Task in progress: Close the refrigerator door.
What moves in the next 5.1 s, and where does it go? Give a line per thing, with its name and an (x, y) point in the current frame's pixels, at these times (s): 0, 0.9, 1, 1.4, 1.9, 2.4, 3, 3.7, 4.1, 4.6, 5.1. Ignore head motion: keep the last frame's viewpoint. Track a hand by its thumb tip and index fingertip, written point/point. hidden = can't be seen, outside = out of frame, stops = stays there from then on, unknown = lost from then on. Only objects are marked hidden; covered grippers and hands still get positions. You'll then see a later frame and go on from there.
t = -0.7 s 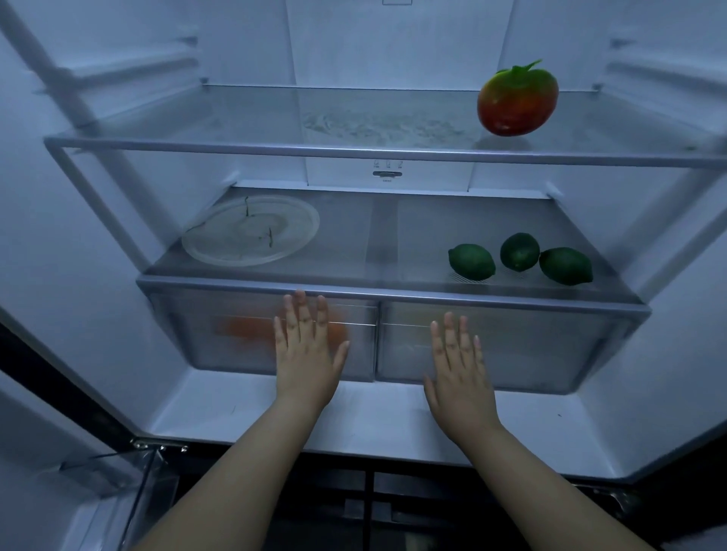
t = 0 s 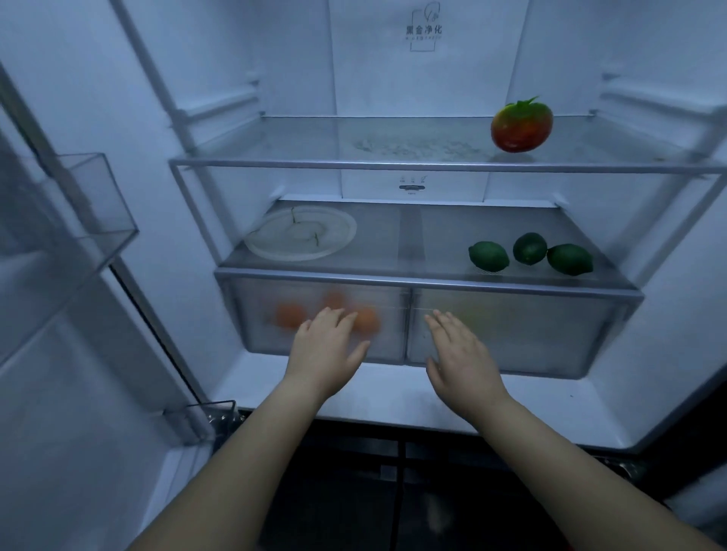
black refrigerator door with bottle rack: (68, 318) (68, 318) (68, 318) outside (114, 394) (232, 294) (218, 271) (212, 242) (232, 224) (236, 227) (380, 411)
left hand: (365, 337)/(353, 305) outside outside outside outside outside/(357, 532) outside/(295, 502) (325, 465)/(329, 410) (342, 398)/(361, 328) (343, 399)/(359, 330) outside/(627, 506)
right hand: (436, 363)/(432, 320) outside outside outside outside (390, 549)/(380, 470) (366, 506)/(364, 436) (363, 448)/(352, 425) (404, 369)/(391, 321) (407, 390)/(394, 334) outside

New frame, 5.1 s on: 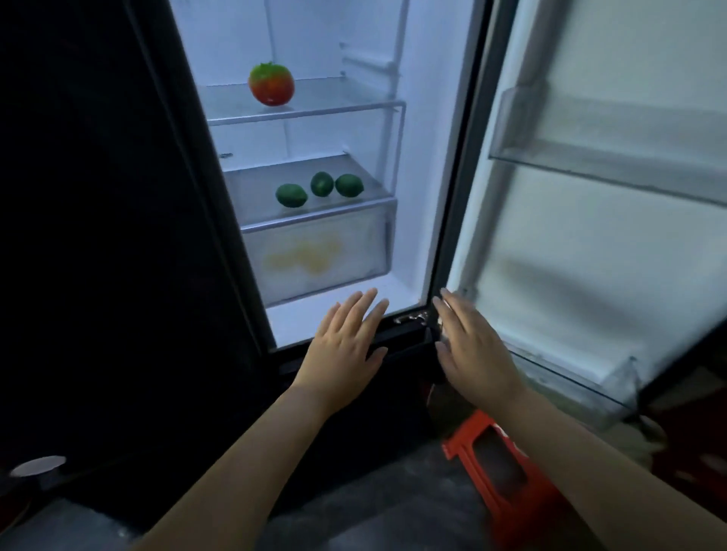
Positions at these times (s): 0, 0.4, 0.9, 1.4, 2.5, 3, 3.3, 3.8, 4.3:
black refrigerator door with empty racks: (608, 210) (608, 210) (608, 210) (614, 271) (466, 278) (418, 208) (390, 175) (376, 154) (379, 157)
left hand: (382, 347)/(380, 304) (561, 400)/(564, 350) (597, 429)/(594, 382) (527, 466)/(518, 404) (506, 533)/(515, 468) (421, 439)/(407, 373) (356, 380)/(329, 323) (287, 320)/(265, 263) (281, 320)/(270, 267)
right hand: (443, 342)/(440, 301) (610, 415)/(610, 382) (630, 450)/(624, 401) (621, 504)/(602, 454) (547, 473)/(539, 420) (437, 401)/(441, 326) (390, 359)/(385, 288) (327, 299)/(313, 230) (328, 291)/(313, 230)

